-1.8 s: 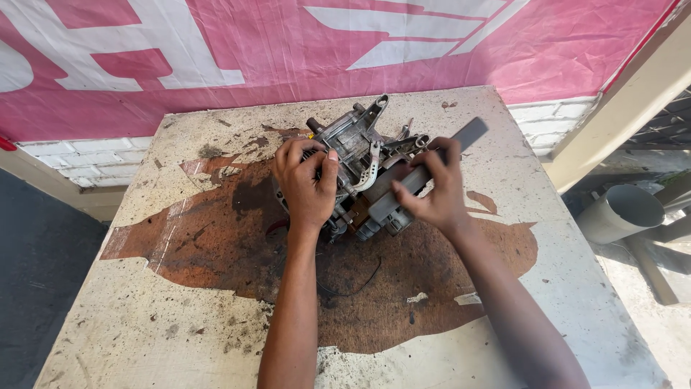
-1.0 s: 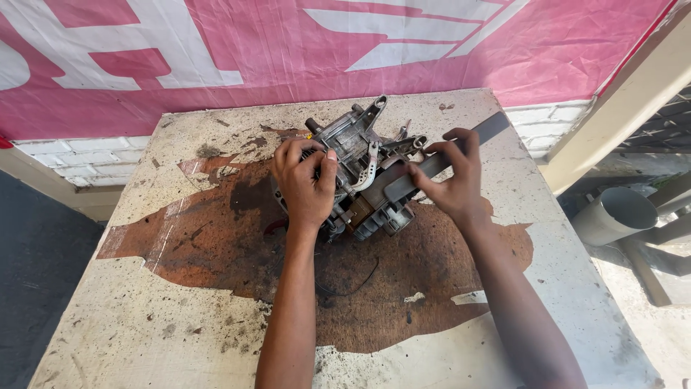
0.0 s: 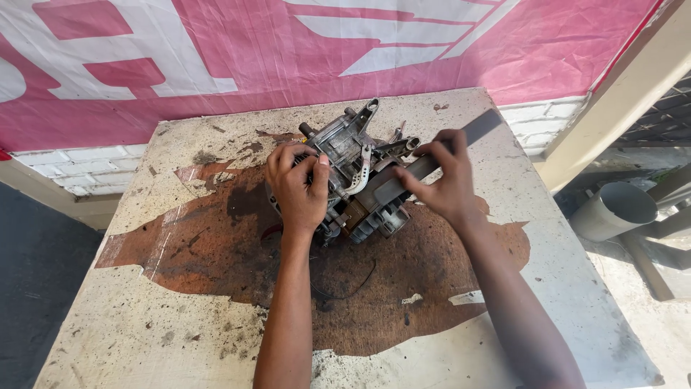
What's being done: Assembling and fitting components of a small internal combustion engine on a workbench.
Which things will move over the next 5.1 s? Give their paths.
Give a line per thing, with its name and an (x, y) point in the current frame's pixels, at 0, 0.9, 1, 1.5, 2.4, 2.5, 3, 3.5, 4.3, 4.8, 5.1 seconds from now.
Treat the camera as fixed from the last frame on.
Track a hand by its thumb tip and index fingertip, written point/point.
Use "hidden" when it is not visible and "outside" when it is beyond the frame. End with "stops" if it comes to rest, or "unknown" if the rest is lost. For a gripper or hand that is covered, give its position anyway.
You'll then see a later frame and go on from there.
flat grey metal file: (437, 157) (443, 158) (444, 158) (443, 159) (440, 160) (408, 175) (415, 170) (421, 169) (440, 169) stops
right hand: (394, 170)/(414, 155) (411, 161)/(428, 154) (405, 164)/(426, 154) (401, 158)/(421, 152) (399, 168)/(414, 161) (370, 193)/(383, 181) (384, 177)/(388, 178) (384, 170)/(391, 180) (406, 168)/(417, 165) (401, 169)/(413, 165) (412, 161)/(420, 159)

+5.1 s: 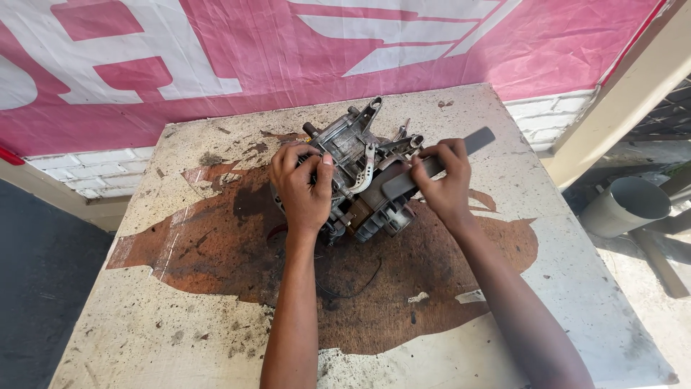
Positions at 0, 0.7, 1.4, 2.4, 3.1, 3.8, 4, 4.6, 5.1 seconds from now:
flat grey metal file: (437, 163) (469, 155) (426, 168) (422, 168) (427, 163) (442, 158) (426, 164) (444, 158) (447, 158)
right hand: (412, 158)/(420, 156) (438, 145)/(452, 149) (396, 165)/(410, 164) (389, 167)/(404, 166) (397, 163)/(410, 162) (409, 156)/(424, 157) (392, 166)/(407, 163) (417, 153)/(428, 155) (421, 152)/(431, 156)

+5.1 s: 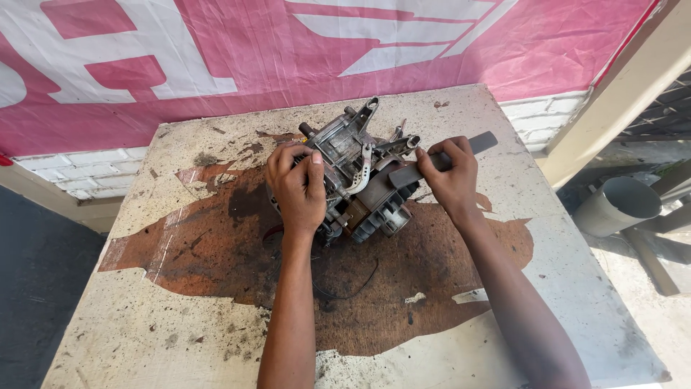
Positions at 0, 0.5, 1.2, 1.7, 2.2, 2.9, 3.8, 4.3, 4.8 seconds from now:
flat grey metal file: (443, 159) (434, 165) (415, 171) (414, 172) (414, 172) (435, 164) (442, 161) (454, 153) (448, 156)
right hand: (417, 153)/(427, 157) (412, 158)/(420, 164) (380, 173)/(392, 171) (381, 174)/(393, 172) (378, 175)/(391, 173) (415, 157)/(423, 161) (421, 153)/(431, 150) (425, 148)/(438, 151) (420, 152)/(432, 154)

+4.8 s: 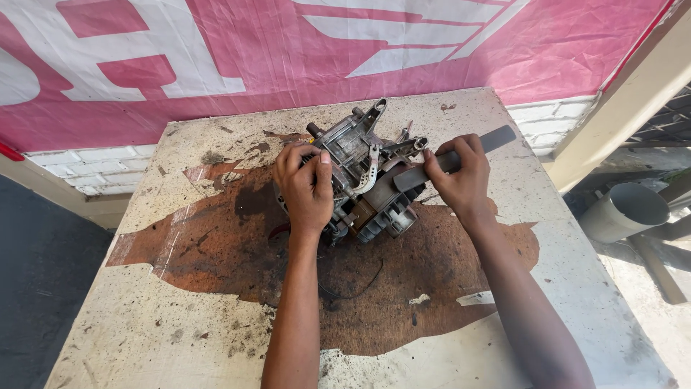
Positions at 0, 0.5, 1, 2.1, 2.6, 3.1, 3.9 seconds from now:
flat grey metal file: (455, 158) (448, 158) (458, 154) (442, 163) (439, 165) (431, 168) (447, 159)
right hand: (426, 153)/(439, 156) (422, 152)/(435, 155) (427, 147)/(442, 151) (410, 158)/(423, 158) (403, 162)/(420, 160) (397, 168)/(414, 165) (416, 157)/(432, 156)

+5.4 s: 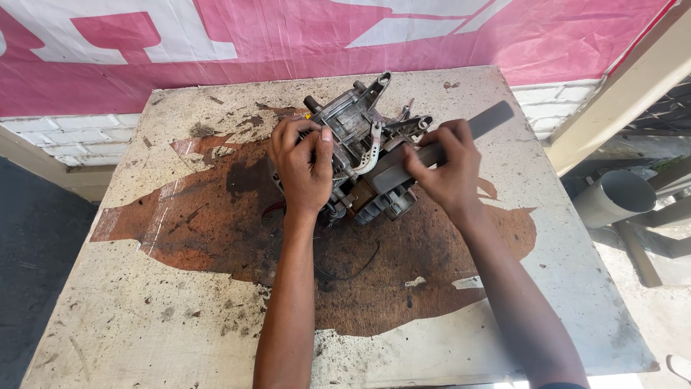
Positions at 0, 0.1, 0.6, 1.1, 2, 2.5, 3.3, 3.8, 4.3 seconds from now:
flat grey metal file: (442, 148) (428, 153) (427, 154) (425, 157) (448, 147) (432, 156) (456, 144) (444, 150) (457, 145)
right hand: (404, 148)/(422, 144) (386, 160)/(404, 154) (387, 158)/(403, 154) (384, 158)/(400, 156) (414, 142)/(427, 143) (396, 154)/(418, 125) (424, 138)/(436, 140) (410, 146)/(420, 147) (418, 143)/(428, 142)

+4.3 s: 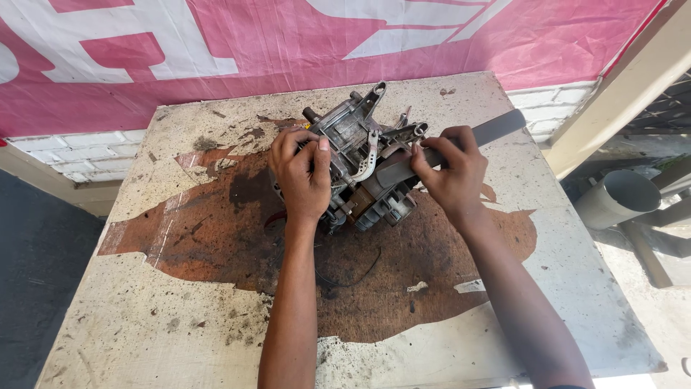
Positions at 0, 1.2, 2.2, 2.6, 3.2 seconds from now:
flat grey metal file: (451, 148) (423, 160) stops
right hand: (412, 147)/(422, 146) (386, 162)/(394, 158) (381, 172)/(391, 166) (389, 166)/(408, 157) (394, 164)/(399, 154)

